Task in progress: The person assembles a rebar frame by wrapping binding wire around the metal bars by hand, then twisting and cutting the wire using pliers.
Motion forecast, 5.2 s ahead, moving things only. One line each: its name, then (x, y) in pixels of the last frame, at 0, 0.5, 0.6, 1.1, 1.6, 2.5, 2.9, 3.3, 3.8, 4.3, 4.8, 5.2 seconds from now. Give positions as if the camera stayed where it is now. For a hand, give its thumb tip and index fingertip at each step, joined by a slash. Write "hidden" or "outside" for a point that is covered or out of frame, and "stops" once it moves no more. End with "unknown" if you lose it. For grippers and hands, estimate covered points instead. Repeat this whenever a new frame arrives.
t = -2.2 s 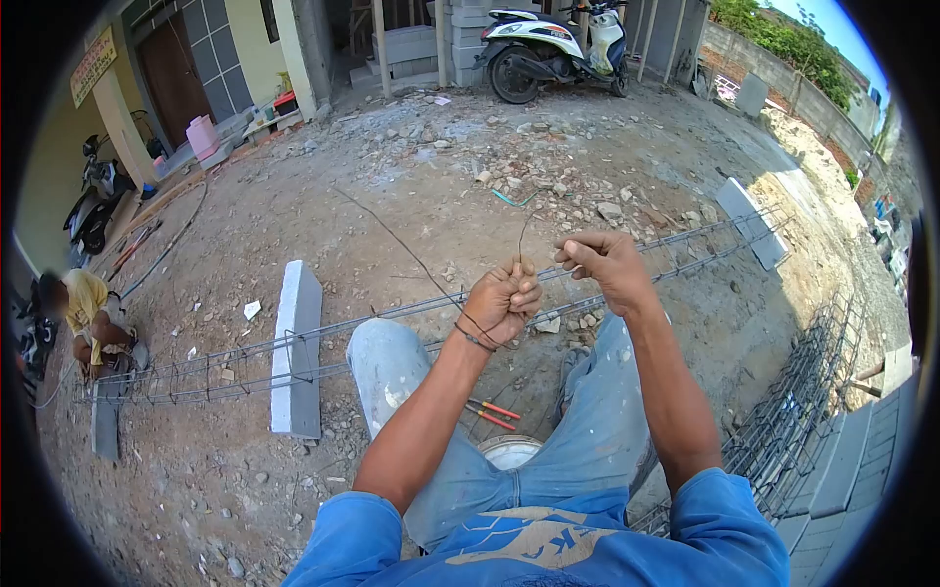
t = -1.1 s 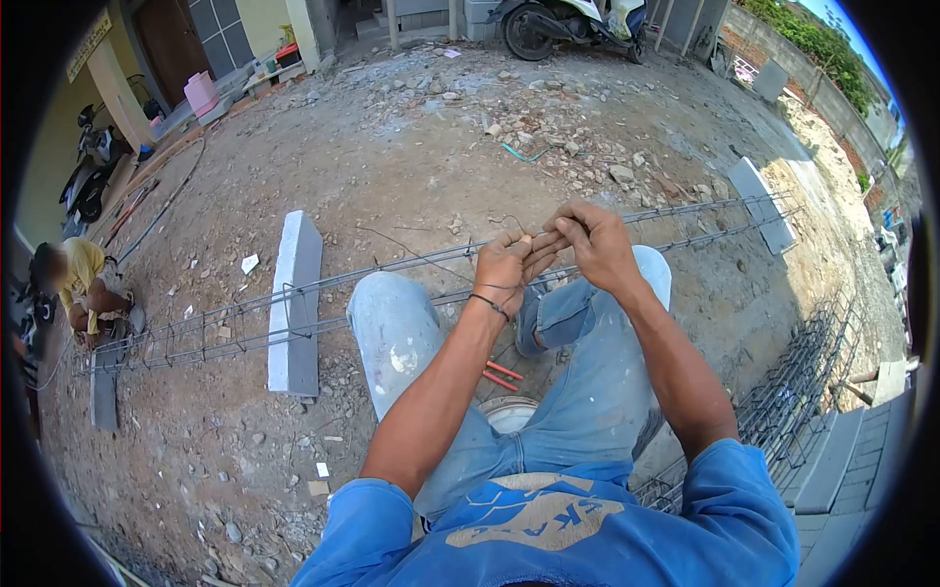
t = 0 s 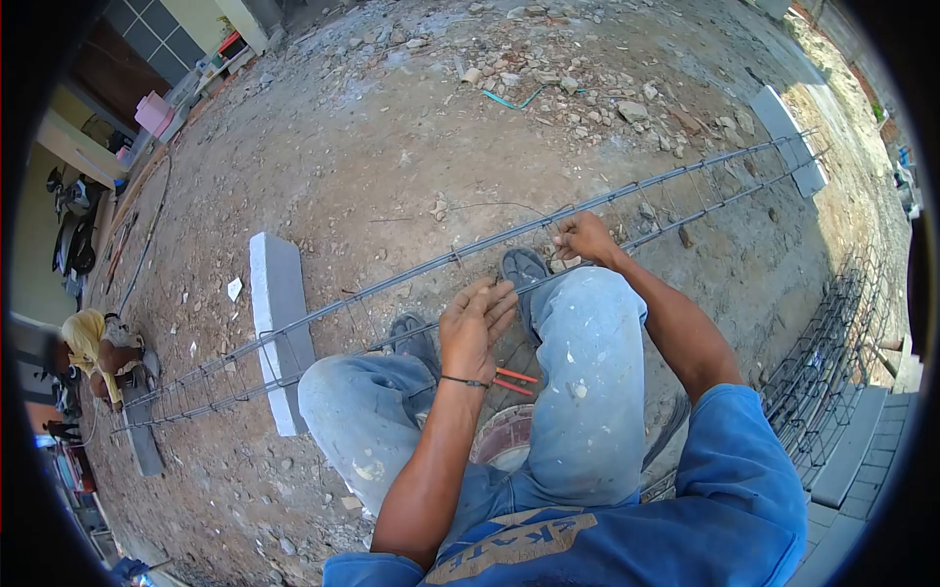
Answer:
length of thin binding wire: (507, 204) (587, 166) (582, 163) (544, 130) (546, 163) (557, 172) (560, 166) (560, 164) (560, 155) (558, 152) (560, 148) (563, 166)
left hand: (483, 290)/(490, 281) (545, 224)/(540, 212) (561, 214)/(557, 201) (567, 203)/(570, 201) (572, 197)/(569, 204) (571, 197)/(568, 204) (572, 204)/(568, 201) (573, 194)/(572, 198) (569, 195)/(571, 202) (565, 212)/(561, 205) stops
right hand: (556, 239)/(560, 244) (607, 220)/(606, 225) (609, 211)/(608, 215) (582, 158)/(583, 159) (576, 177)/(572, 175) (573, 218)/(570, 216) (584, 206)/(583, 199) (582, 202)/(578, 195) (598, 207)/(601, 190) (585, 209)/(585, 195) (576, 182)/(572, 175) (574, 190)/(571, 186)

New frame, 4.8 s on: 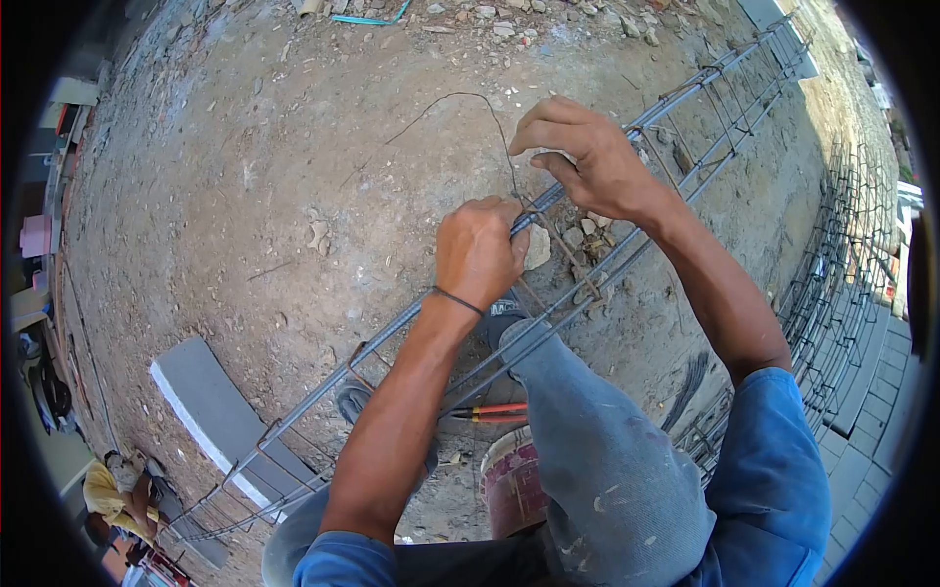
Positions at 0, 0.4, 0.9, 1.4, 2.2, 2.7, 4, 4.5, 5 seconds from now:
pliers with red and yellow handles: (479, 412) (479, 412) (479, 412) (479, 412) (538, 262) (599, 57) (520, 132) (580, 169) (526, 155)
length of thin binding wire: (485, 98) (498, 129) (618, 106) (613, 104) (605, 101) hidden (539, 112) (603, 126) (514, 62)
left hand: (524, 230)/(516, 223) (522, 231)/(515, 221) (520, 230)/(515, 215) (522, 231)/(517, 213) (516, 231)/(512, 223) (518, 233)/(511, 225) (513, 234)/(508, 224) (509, 236)/(509, 228) (496, 243)/(494, 232)
right hand: (536, 175)/(527, 163) (532, 179)/(524, 175) (563, 176)/(559, 175) (561, 433)/(559, 435) (613, 426)/(612, 418) (649, 15)/(569, 6) (552, 124)/(553, 74) (637, 186)/(649, 147) (564, 132)/(554, 98)

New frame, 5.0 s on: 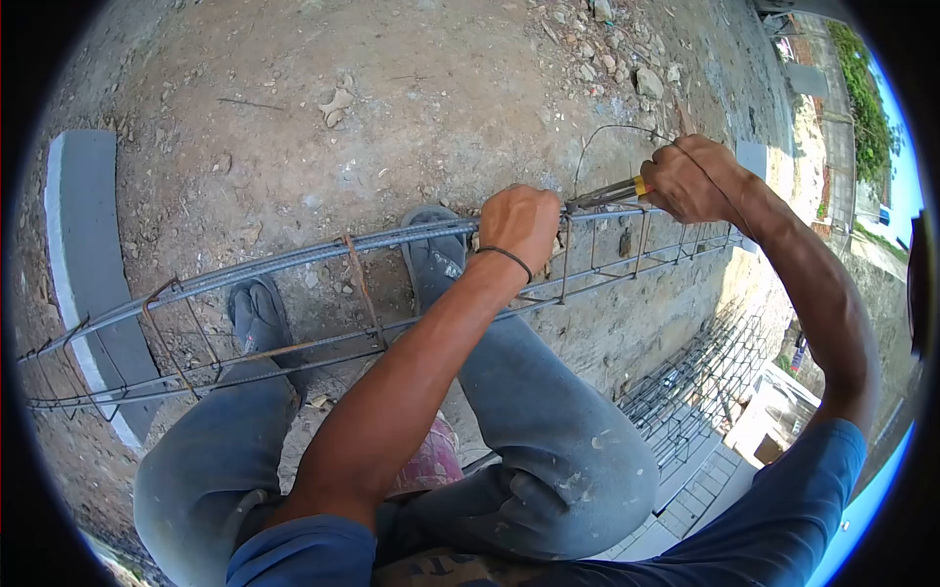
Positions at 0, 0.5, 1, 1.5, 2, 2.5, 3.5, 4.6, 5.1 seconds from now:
pliers with red and yellow handles: (629, 189) (641, 216) (607, 184) (634, 213) (609, 186) (627, 202) (637, 237) (671, 269) (460, 321)
length of thin binding wire: (646, 131) (711, 148) hidden hidden hidden (699, 94) hidden outside (215, 581)
left hand: (535, 222)/(536, 214) (542, 273)/(538, 265) (564, 266)/(550, 255) (589, 256)/(596, 248) (607, 221)/(605, 213) (593, 251)/(598, 242) (567, 236)/(589, 230) unknown
right hand: (651, 194)/(657, 172) (677, 252)/(679, 240) (637, 183)/(616, 137) (640, 196)/(676, 235) (646, 183)/(619, 140) (666, 232)/(670, 189) (639, 243)/(665, 257) (656, 346)/(654, 328) (464, 412)/(485, 389)

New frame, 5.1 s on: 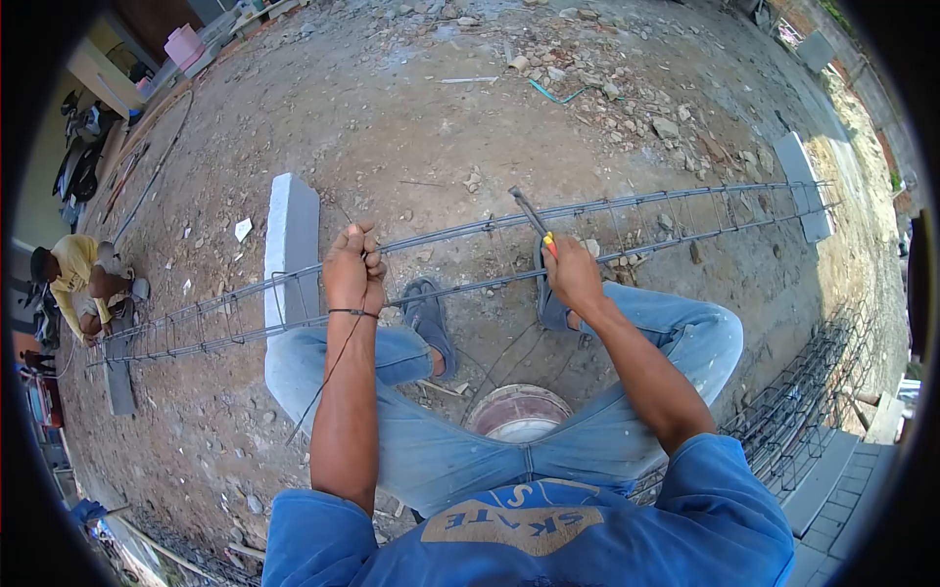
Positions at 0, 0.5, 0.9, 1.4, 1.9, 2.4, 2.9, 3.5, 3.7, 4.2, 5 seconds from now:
pliers with red and yellow handles: (543, 232) (535, 249) (550, 262) (626, 226) stops
length of thin binding wire: (360, 311) (339, 308) (352, 303) (444, 336) (512, 339) (519, 323) (521, 311) (524, 301) (524, 289) (528, 297) (539, 291)
left hand: (354, 224)/(369, 223) (326, 202)/(343, 197) (341, 200)/(358, 196) (468, 254)/(474, 259) (516, 315)/(519, 321) (518, 315)/(520, 321) (514, 292)/(516, 291) (517, 270)/(527, 281) (517, 266)/(527, 275) (522, 271)/(528, 273) (530, 266)/(534, 279)
right hand: (546, 257)/(556, 247) (551, 257)/(555, 256) (557, 275)/(569, 269) (624, 239)/(641, 231) (523, 333)/(515, 336) (523, 336)/(514, 336) (528, 306)/(521, 309) (530, 295)/(525, 297) (537, 291)/(540, 287) (533, 263)/(537, 254) (543, 279)/(541, 279)

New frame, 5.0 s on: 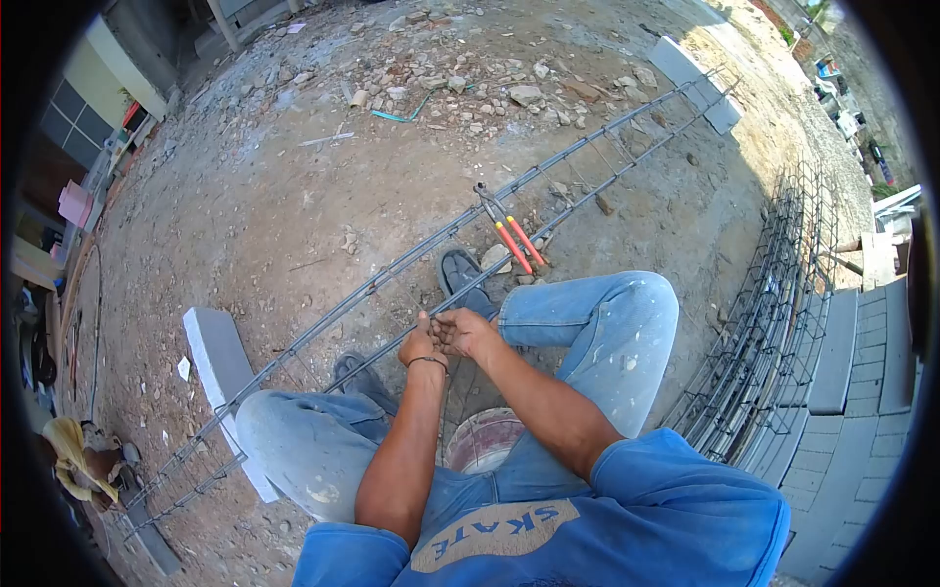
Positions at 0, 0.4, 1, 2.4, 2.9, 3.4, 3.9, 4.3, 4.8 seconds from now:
length of thin binding wire: (439, 330) (434, 330) (433, 327) (429, 316) (431, 337) (434, 332) (438, 336) (415, 353) (456, 336)
left hand: (420, 310)/(428, 321) (420, 310)/(429, 319) (419, 309)/(427, 318) (425, 309)/(430, 314) (423, 315)/(424, 314) (424, 333)/(425, 322) (439, 324)/(445, 318) (391, 351)/(395, 344) (418, 318)/(437, 312)
right hand: (438, 316)/(436, 317) (435, 314)/(426, 305) (435, 322)/(422, 302) (419, 302)/(420, 294) (423, 329)/(427, 324) (433, 323)/(435, 320) (424, 324)/(426, 323) (431, 314)/(425, 318) (470, 300)/(466, 310)

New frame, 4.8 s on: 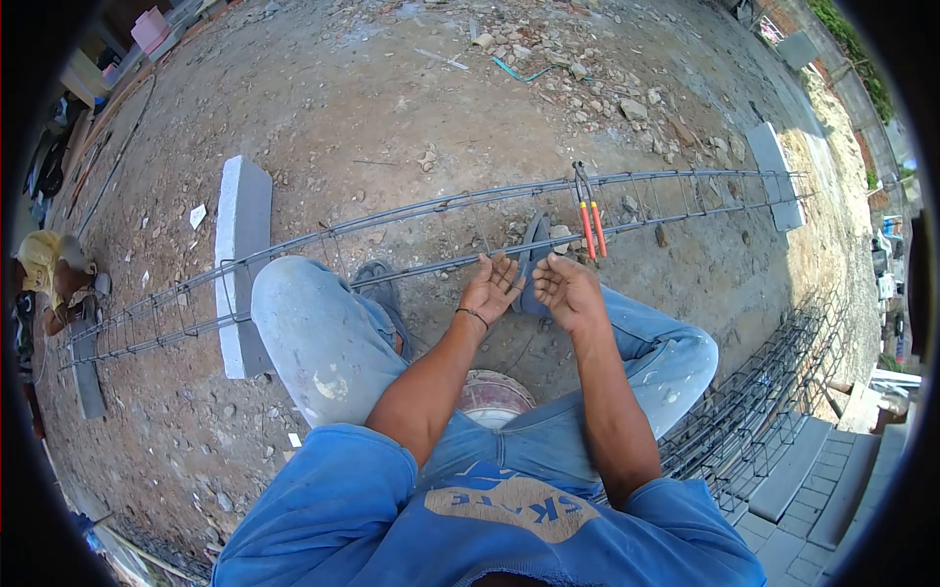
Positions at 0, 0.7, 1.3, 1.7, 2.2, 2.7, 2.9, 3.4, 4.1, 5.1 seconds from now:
pliers with red and yellow handles: (589, 208) (588, 208) (507, 321) (504, 320) (508, 310) (508, 311) (508, 312) (532, 291) (526, 301) (538, 286)
length of thin binding wire: (510, 286) (492, 276) (483, 278) (484, 278) (486, 277) (488, 278) (488, 279) (467, 322) stops
left hand: (483, 254)/(502, 256) (493, 264)/(490, 273) (477, 273)/(479, 273) (476, 272)/(479, 275) (477, 273)/(479, 275) (482, 274)/(481, 276) (494, 273)/(489, 279) (516, 257)/(527, 266) (525, 265)/(535, 275) (527, 255)/(535, 268)
right hand: (551, 256)/(543, 264) (582, 233)/(598, 212) (497, 327)/(501, 341) (494, 327)/(493, 319) (500, 317)/(505, 326) (502, 316)/(505, 327) (498, 319)/(504, 329) (547, 313)/(553, 297) (529, 324)/(526, 326) (550, 302)/(553, 288)

